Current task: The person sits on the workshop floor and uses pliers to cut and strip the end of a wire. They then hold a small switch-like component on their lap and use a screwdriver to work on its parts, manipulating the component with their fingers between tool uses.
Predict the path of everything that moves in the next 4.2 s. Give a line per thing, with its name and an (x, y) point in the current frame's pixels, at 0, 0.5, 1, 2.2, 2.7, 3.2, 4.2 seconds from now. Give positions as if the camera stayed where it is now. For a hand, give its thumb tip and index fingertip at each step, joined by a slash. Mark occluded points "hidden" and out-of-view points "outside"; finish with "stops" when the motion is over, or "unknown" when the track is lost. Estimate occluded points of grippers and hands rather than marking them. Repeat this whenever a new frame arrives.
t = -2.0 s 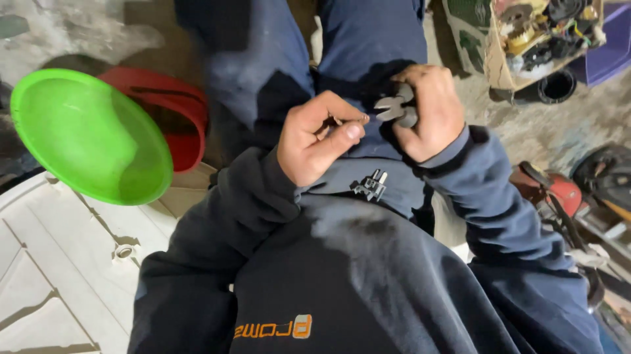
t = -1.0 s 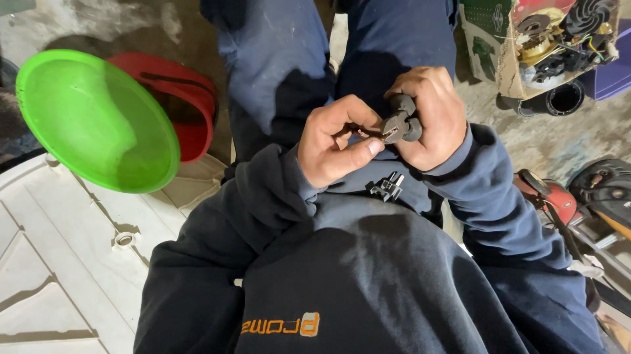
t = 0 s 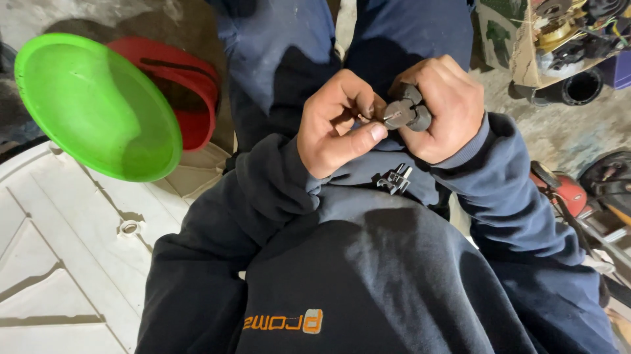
purple electrical wire: (369, 120) (369, 115) (354, 131) (354, 134) (356, 121) (351, 114) (352, 108)
left hand: (377, 133)/(368, 116) (380, 130)/(378, 92) (386, 143)/(370, 115) (371, 134)/(378, 126) (373, 124)/(382, 124) (369, 116)/(378, 116) (367, 114)/(377, 115)
right hand: (398, 108)/(405, 90) (406, 108)/(412, 95) (393, 122)/(406, 97) (395, 117)/(414, 103) (394, 113)/(413, 103) (392, 107)/(416, 96) (415, 113)/(420, 85)

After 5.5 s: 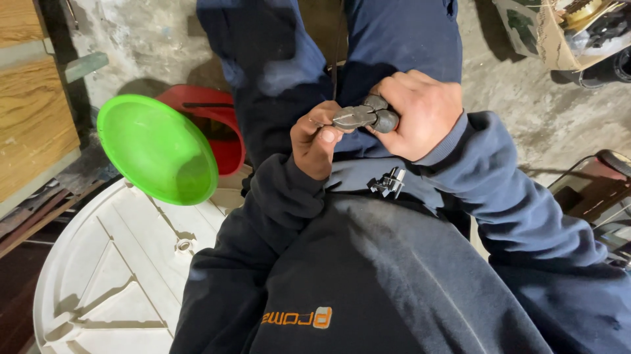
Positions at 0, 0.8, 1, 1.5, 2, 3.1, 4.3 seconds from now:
red-handled cutting pliers: (371, 115) (472, 71) (452, 48) (425, 135) (405, 173) (387, 151) (392, 150)
purple electrical wire: (319, 125) (348, 121) (355, 127) (366, 189) (374, 185) (348, 151) (362, 160)
left hand: (334, 130)/(345, 128) (341, 122)/(361, 122) (350, 125)/(363, 133) (366, 180)/(373, 179) (366, 189)/(367, 190) (367, 171)/(356, 157) (388, 170)/(366, 156)
right hand: (365, 114)/(378, 102) (448, 94)/(435, 75) (418, 82)/(438, 44) (425, 141)/(417, 112) (397, 183)/(381, 140) (392, 164)/(378, 138) (386, 160)/(387, 138)

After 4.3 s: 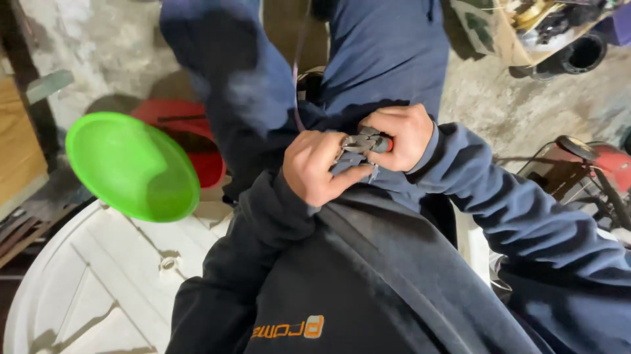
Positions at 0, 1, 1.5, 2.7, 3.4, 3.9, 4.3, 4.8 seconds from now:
red-handled cutting pliers: (370, 143) (368, 136) (365, 138) (376, 144) (375, 145) (409, 119) (425, 127) (377, 170)
purple electrical wire: (340, 152) (342, 146) (340, 150) (342, 148) (343, 150) (351, 152) (348, 145) (351, 144)
left hand: (366, 161)/(344, 148) (340, 149)/(345, 152) (339, 154)/(344, 158) (344, 157)/(350, 162) (345, 160)/(356, 162) (351, 158)/(367, 152) (351, 151)/(349, 146) (355, 148)/(358, 143)
right hand: (364, 153)/(364, 131) (365, 150)/(352, 120) (357, 144)/(359, 130) (384, 164)/(366, 128) (368, 155)/(375, 140) (399, 144)/(389, 100) (407, 150)/(410, 129) (409, 152)/(411, 130)

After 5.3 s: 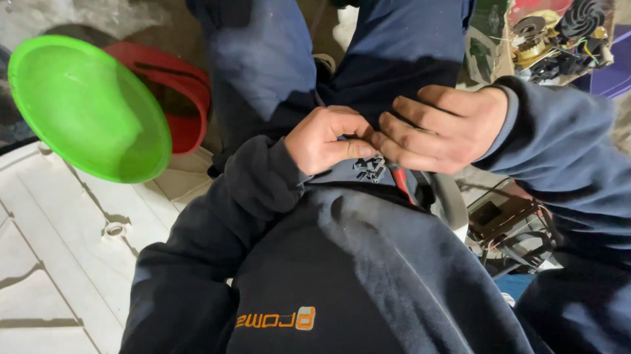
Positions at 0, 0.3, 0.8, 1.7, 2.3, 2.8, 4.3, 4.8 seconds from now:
purple electrical wire: (373, 146) (375, 157) (378, 159) (385, 165) (386, 168) (391, 160) (396, 138) (394, 143)
left hand: (371, 151)/(374, 145) (370, 159)/(370, 152) (375, 168)/(368, 159) (379, 168)/(368, 156) (383, 171)/(378, 162) (385, 166)/(383, 158) (392, 144)/(389, 138) (393, 145)/(390, 139)
right hand: (393, 133)/(373, 125) (384, 138)/(378, 128) (391, 168)/(390, 158) (403, 150)/(390, 140) (394, 176)/(397, 167) (422, 163)/(418, 166) (423, 138)/(412, 125) (398, 158)/(396, 169)

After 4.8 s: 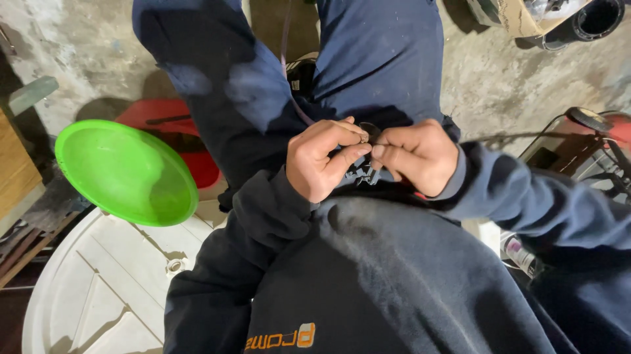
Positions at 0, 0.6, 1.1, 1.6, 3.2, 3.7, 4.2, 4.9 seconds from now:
purple electrical wire: (366, 141) (356, 147) (363, 146) (343, 132) hidden hidden (337, 94) (337, 94)
small gray plug component: (362, 174) (362, 174) (362, 174) (362, 174) hidden (426, 75) (401, 51) (416, 47)
flathead screwdriver: hidden hidden hidden hidden outside outside outside (269, 111)
left hand: (363, 144)/(358, 140) (365, 154)/(361, 141) (370, 154)/(365, 142) (349, 138)/(345, 125) outside outside outside (305, 138)/(291, 127)
right hand: (374, 154)/(378, 165) (383, 133)/(363, 129) (382, 145)/(386, 134) (420, 180)/(414, 172) unknown

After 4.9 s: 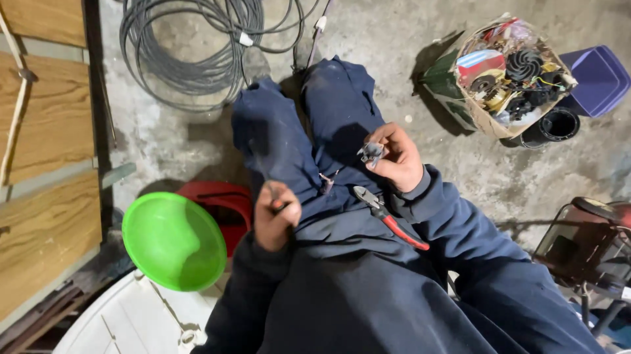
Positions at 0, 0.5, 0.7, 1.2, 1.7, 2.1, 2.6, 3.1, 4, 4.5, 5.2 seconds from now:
purple electrical wire: (328, 181) (345, 174) (348, 170) (346, 169) (344, 165) (339, 162) (336, 160) (337, 159) (328, 168) (331, 168) (329, 172)
small gray plug component: (372, 152) (365, 138) (365, 139) (357, 150) (353, 148) (351, 148) (350, 146) (347, 146) (338, 156) stops
flathead screwdriver: (270, 189) (324, 152) (330, 152) (331, 150) (327, 151) (323, 150) (321, 149) (321, 149) (312, 161) (310, 161) (286, 170)
left hand: (294, 209)/(285, 201) (345, 174)/(347, 172) (352, 172)/(349, 178) (350, 174)/(347, 177) (345, 173)/(350, 166) (342, 168)/(347, 165) (338, 167)/(343, 164) (341, 167)/(343, 164) (337, 170)/(324, 165) (338, 171)/(324, 166) (314, 182)/(311, 174)
right hand: (370, 165)/(374, 140) (370, 148)/(370, 130) (368, 148)/(370, 128) (359, 158)/(362, 133) (360, 155)/(359, 135) (357, 155)/(357, 134) (357, 153)/(358, 132) (360, 150)/(355, 131) (351, 158)/(347, 141) (351, 159)/(344, 143) (375, 165)/(365, 131)

